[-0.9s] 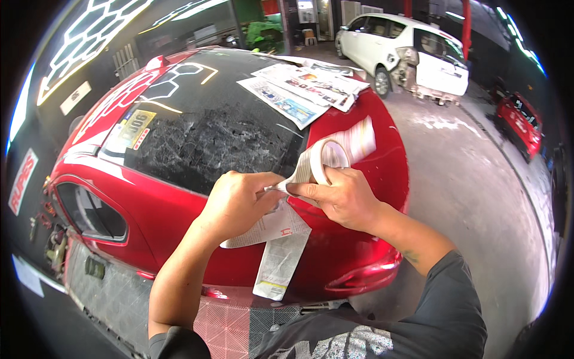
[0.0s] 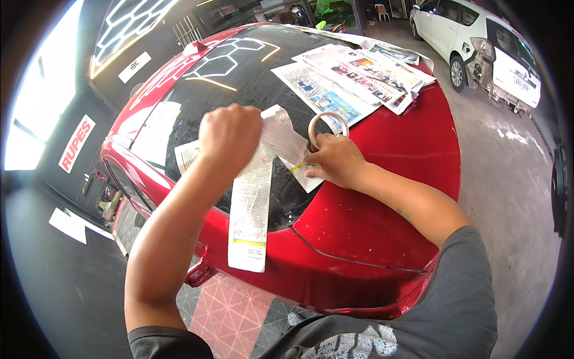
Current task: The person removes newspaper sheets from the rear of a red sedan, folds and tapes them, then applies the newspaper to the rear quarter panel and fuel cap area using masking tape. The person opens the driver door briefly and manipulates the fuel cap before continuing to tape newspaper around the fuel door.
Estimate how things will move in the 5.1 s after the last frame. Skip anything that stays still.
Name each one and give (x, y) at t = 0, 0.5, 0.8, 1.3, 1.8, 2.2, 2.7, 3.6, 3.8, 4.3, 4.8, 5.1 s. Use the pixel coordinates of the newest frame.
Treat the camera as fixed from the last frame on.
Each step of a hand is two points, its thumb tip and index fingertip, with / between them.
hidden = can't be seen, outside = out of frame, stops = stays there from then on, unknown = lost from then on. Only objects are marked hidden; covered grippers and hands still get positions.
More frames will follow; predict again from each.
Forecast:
masking tape roll: (328, 130) (344, 118) (331, 114) (329, 120) (327, 123) (332, 129) (347, 153) (324, 235) (189, 306) (227, 326) (276, 283) (274, 258)
long newspaper strip: (249, 193) (240, 205) (232, 222) (237, 224) (252, 256) (209, 254) (175, 320) (178, 338) (189, 348) (170, 317) (180, 254) (177, 216)
short crumpled newspaper piece: (291, 148) (310, 172) (298, 166) (306, 171) (300, 176) (300, 182) (314, 173) (292, 191) stops
left hand: (254, 127)/(245, 130) (291, 185)/(290, 181) (287, 202)/(295, 191) (289, 199)/(302, 180) (288, 214)/(299, 199) (171, 272)/(151, 222) (167, 326)/(148, 295) (177, 333)/(169, 312) (187, 343)/(188, 332) (148, 307)/(146, 293) (140, 223)/(141, 210) (141, 186)/(127, 177)
right hand: (310, 176)/(307, 166) (314, 168)/(309, 127) (306, 170)/(307, 136) (318, 182)/(297, 134) (315, 172)/(317, 152) (315, 180)/(309, 151) (328, 179)/(324, 165) (293, 231)/(294, 212) (190, 337)/(188, 312) (223, 343)/(229, 342) (261, 287)/(268, 291) (248, 253)/(257, 258)

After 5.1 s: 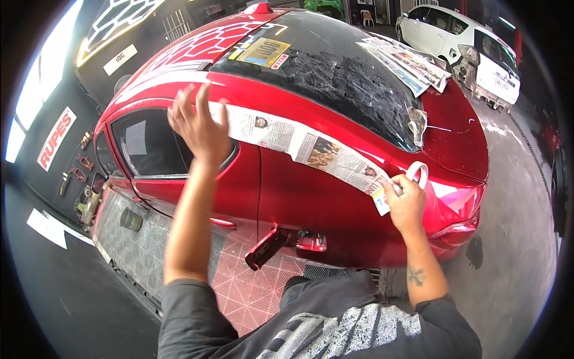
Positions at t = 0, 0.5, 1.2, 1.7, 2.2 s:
masking tape roll: (416, 176) (418, 178) (354, 112) (300, 96) (284, 98)
long newspaper strip: (303, 144) (295, 136) (282, 130) (278, 130) (275, 130)
left hand: (229, 112)/(215, 91) (298, 143)/(282, 113) (307, 155)/(284, 115) (269, 126)/(241, 95) (246, 113)/(234, 93)
right hand: (382, 182)/(389, 186) (384, 180)/(393, 183) (337, 137)/(359, 94) (292, 120)/(289, 105) (282, 122)/(285, 108)

